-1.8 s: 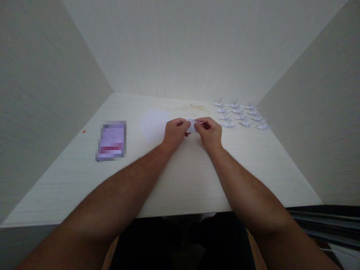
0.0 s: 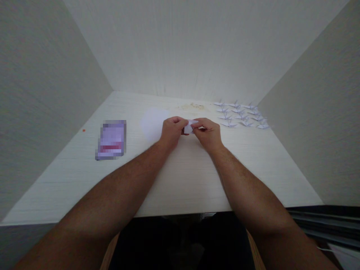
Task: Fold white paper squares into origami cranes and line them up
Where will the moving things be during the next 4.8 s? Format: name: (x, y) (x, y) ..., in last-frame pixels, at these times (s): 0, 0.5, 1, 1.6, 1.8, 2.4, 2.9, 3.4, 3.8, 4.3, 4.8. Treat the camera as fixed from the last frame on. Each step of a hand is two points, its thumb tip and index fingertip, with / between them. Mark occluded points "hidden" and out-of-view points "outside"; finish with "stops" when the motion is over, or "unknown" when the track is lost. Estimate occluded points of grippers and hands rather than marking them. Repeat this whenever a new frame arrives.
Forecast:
right hand: (194, 128)/(191, 128) (193, 124)/(198, 120) (193, 125)/(196, 123) (193, 125)/(195, 124) (192, 126)/(195, 124) (192, 126)/(193, 122) (191, 127)/(194, 130) stops

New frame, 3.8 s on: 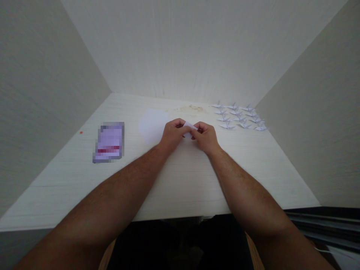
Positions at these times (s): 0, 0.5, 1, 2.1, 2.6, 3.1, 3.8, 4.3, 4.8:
left hand: (191, 129)/(186, 130) (184, 119)/(184, 128) (190, 129)/(187, 131) (188, 124)/(186, 127) (190, 128)/(188, 131) (192, 129)/(187, 129) (189, 122)/(187, 127) (185, 117)/(182, 127) (189, 122)/(186, 121)

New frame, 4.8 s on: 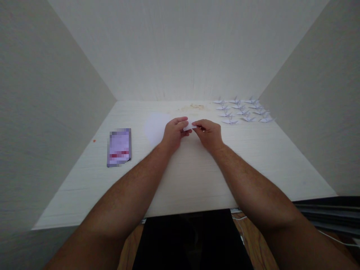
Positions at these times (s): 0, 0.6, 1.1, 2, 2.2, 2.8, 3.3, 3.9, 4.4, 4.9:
left hand: (190, 121)/(187, 120) (189, 126)/(185, 117) (194, 128)/(192, 125) (196, 134)/(194, 135) (197, 134)/(194, 136) (196, 134)/(194, 137) (196, 133)/(194, 136) (197, 134)/(194, 136) (195, 128)/(192, 129) (194, 127)/(192, 130)
right hand: (195, 127)/(191, 126) (195, 127)/(193, 126) (199, 123)/(199, 123) (202, 123)/(202, 123) (201, 123)/(202, 123) (199, 122)/(201, 123) (200, 121)/(200, 122) (200, 122)/(204, 120) (197, 127)/(198, 126) (197, 127)/(197, 127)

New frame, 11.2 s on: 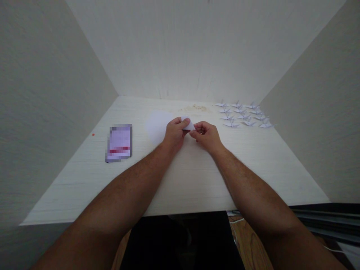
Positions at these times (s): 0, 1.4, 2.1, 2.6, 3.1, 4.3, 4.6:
folded white paper square: (188, 124) (195, 128) stops
left hand: (191, 119)/(185, 123) (196, 129)/(194, 129) (193, 125)/(194, 127) (193, 124)/(194, 126) (194, 122)/(195, 125) (194, 124)/(194, 129) (196, 127)/(195, 128)
right hand: (191, 131)/(193, 130) (199, 125)/(200, 126) (199, 128)/(195, 129) (198, 127)/(194, 130) (200, 122)/(199, 126) (197, 127)/(198, 132) (197, 127)/(199, 131)

